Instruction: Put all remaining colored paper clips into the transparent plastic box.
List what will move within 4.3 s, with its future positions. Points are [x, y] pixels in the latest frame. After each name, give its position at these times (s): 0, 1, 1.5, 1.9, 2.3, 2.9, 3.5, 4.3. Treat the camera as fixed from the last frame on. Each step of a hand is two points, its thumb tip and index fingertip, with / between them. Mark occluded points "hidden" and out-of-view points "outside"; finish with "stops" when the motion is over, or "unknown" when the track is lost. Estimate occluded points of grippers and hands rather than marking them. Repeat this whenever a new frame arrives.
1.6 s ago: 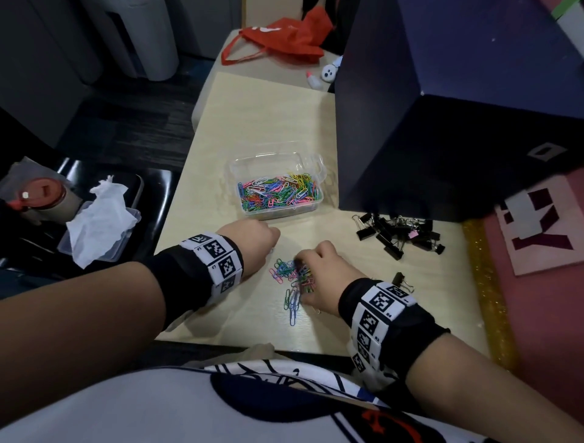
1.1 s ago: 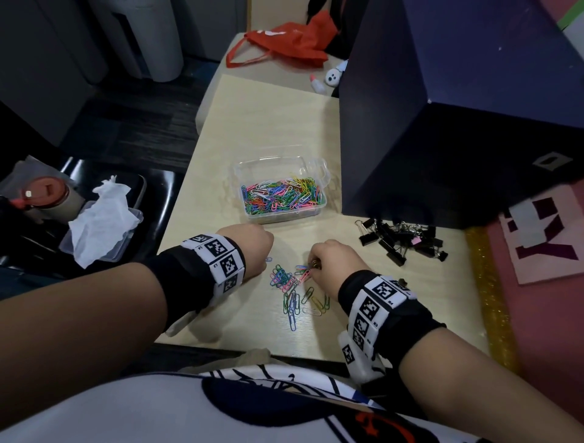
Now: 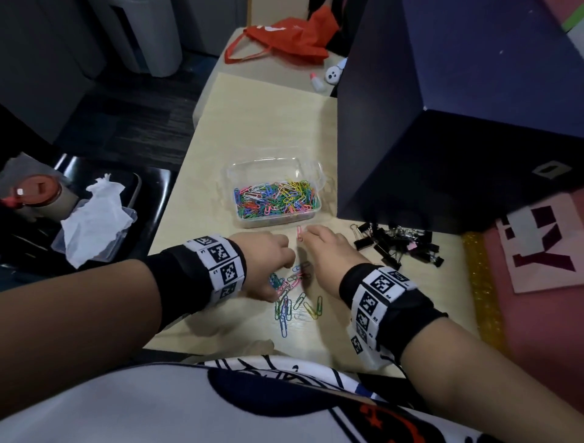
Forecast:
bunch of colored paper clips: [287, 283] [278, 296] [278, 296] [278, 296] [278, 296] [284, 291] [287, 280] [296, 199]
left hand: [278, 296]/[287, 264] [267, 272]/[267, 268] [269, 225]/[271, 218] [266, 192]/[270, 178] [265, 248]/[269, 242] [254, 273]/[260, 270] [246, 265]/[254, 267] [265, 191]/[270, 186]
right hand: [325, 265]/[299, 233] [308, 281]/[296, 272] [304, 232]/[298, 230] [313, 200]/[302, 197] [305, 270]/[306, 264] [290, 300]/[298, 275] [297, 285]/[290, 270] [292, 207]/[295, 187]

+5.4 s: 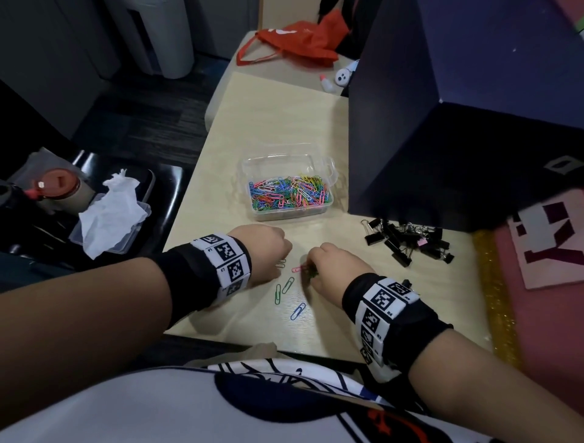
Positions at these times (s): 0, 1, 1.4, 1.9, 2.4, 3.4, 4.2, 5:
transparent plastic box: [287, 185] [287, 185] [287, 185] [287, 185] [287, 185] [287, 185] [287, 185] [279, 217]
green paper clips: [283, 290] [283, 290] [279, 295] [276, 273] [277, 265] [283, 259] hidden hidden
pink paper clip: [297, 269] [297, 269] [308, 266] [321, 263] [320, 259] hidden hidden hidden
left hand: [282, 262]/[277, 254] [277, 181]/[285, 177] [278, 296]/[292, 288] [275, 270]/[275, 264] [270, 254]/[270, 253] [271, 249]/[272, 249] [270, 188]/[271, 189] [269, 217]/[267, 210]
right hand: [316, 272]/[309, 260] [315, 210]/[317, 187] [305, 276]/[294, 266] [321, 261]/[323, 262] [323, 252]/[333, 248] [291, 310]/[298, 296] [328, 259]/[332, 254] [314, 212]/[300, 203]

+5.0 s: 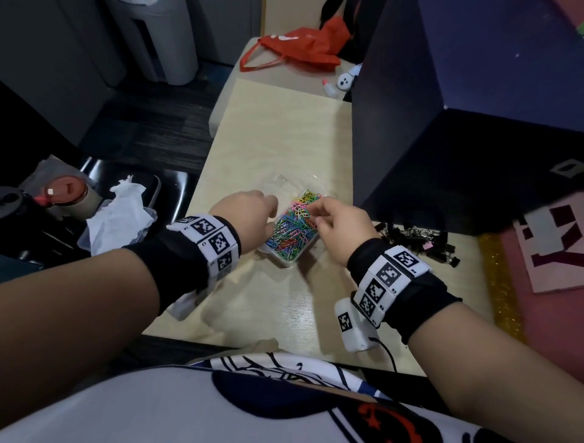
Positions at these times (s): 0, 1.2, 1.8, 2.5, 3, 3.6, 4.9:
transparent plastic box: [285, 222] [292, 240] [295, 236] [296, 237] [296, 240] stops
left hand: [275, 223]/[272, 215] [281, 227]/[282, 229] [268, 220]/[301, 200] [272, 212]/[300, 199] [268, 209]/[294, 199] [284, 211]/[291, 205] [282, 203]/[274, 209]
right hand: [319, 217]/[306, 208] [327, 224]/[309, 207] [319, 232]/[316, 211] [320, 227]/[316, 211] [321, 228]/[314, 213] [322, 230]/[309, 213] [301, 219]/[299, 213]

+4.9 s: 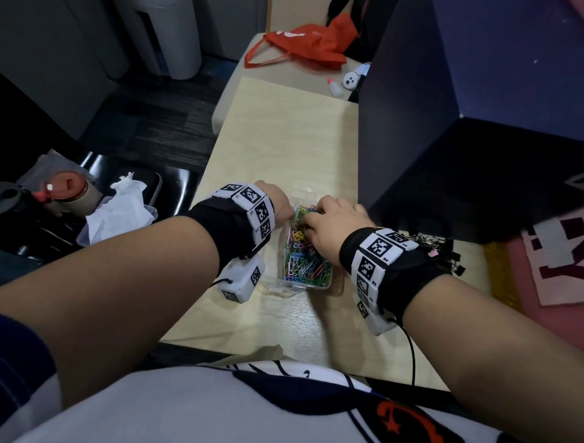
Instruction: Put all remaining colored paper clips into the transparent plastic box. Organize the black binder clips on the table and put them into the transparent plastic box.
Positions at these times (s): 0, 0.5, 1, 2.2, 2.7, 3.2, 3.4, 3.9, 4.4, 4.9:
transparent plastic box: [296, 246] [292, 246] [293, 246] [287, 234] [291, 210] [315, 213] [314, 208] stops
bunch of black binder clips: [435, 250] [435, 250] [435, 250] [435, 250] [428, 254] [367, 263] [367, 263] [361, 270] [364, 267] [364, 263]
left hand: [286, 206]/[277, 212] [286, 208]/[277, 213] [276, 200]/[270, 206] [249, 198]/[255, 196] [249, 209]/[247, 208] [295, 250]/[295, 241] [299, 245]/[293, 240] [328, 276]/[337, 264] [334, 242]/[348, 226] [325, 235]/[337, 231]
right hand: [305, 224]/[303, 217] [295, 225]/[293, 219] [321, 213]/[311, 205] [346, 235]/[334, 219] [374, 260]/[383, 235] [426, 258]/[438, 238] [415, 267]/[419, 244] [371, 278]/[366, 258] [390, 239]/[384, 236] [377, 283]/[378, 245]

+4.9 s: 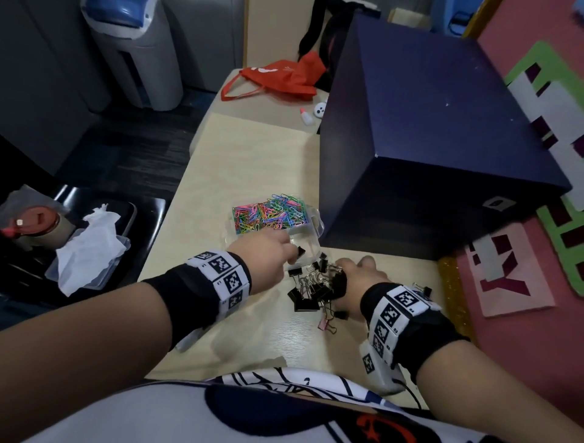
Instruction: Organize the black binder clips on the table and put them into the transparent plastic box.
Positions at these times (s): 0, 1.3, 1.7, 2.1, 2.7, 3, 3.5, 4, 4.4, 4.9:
bunch of black binder clips: [317, 285] [323, 281] [280, 255] stops
left hand: [281, 260]/[294, 255] [303, 285]/[308, 282] [267, 245]/[268, 241] [273, 258]/[276, 250] [261, 301]/[282, 283] [269, 293]/[278, 283] [266, 246]/[275, 231] [272, 268]/[286, 251] [293, 281]/[303, 272] [283, 292]/[293, 287]
right hand: [334, 303]/[337, 266] [319, 267]/[330, 257] [314, 241]/[312, 234] [317, 291]/[342, 259] [327, 298]/[326, 287] [323, 270]/[325, 264] [327, 248]/[324, 238] [327, 280]/[324, 259] [375, 275]/[400, 277] [329, 292]/[348, 266]

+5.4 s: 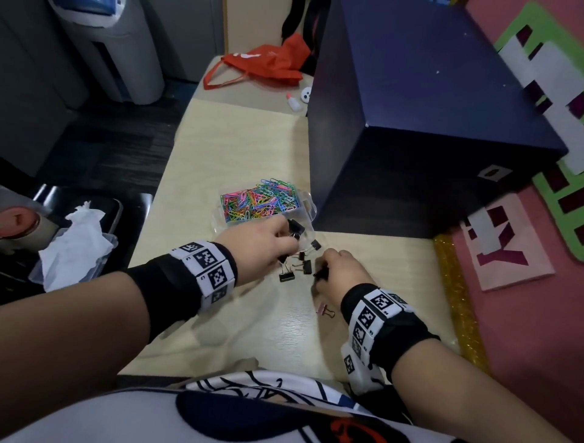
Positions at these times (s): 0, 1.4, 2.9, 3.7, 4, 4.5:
left hand: [279, 256]/[293, 245] [258, 288]/[271, 284] [274, 292]/[284, 280] [250, 235]/[261, 220] [280, 259]/[288, 250] [278, 288]/[292, 280]
right hand: [322, 277]/[321, 262] [309, 258]/[312, 260] [318, 309]/[318, 278] [292, 293]/[306, 268] [316, 286]/[310, 274] [336, 291]/[339, 284]

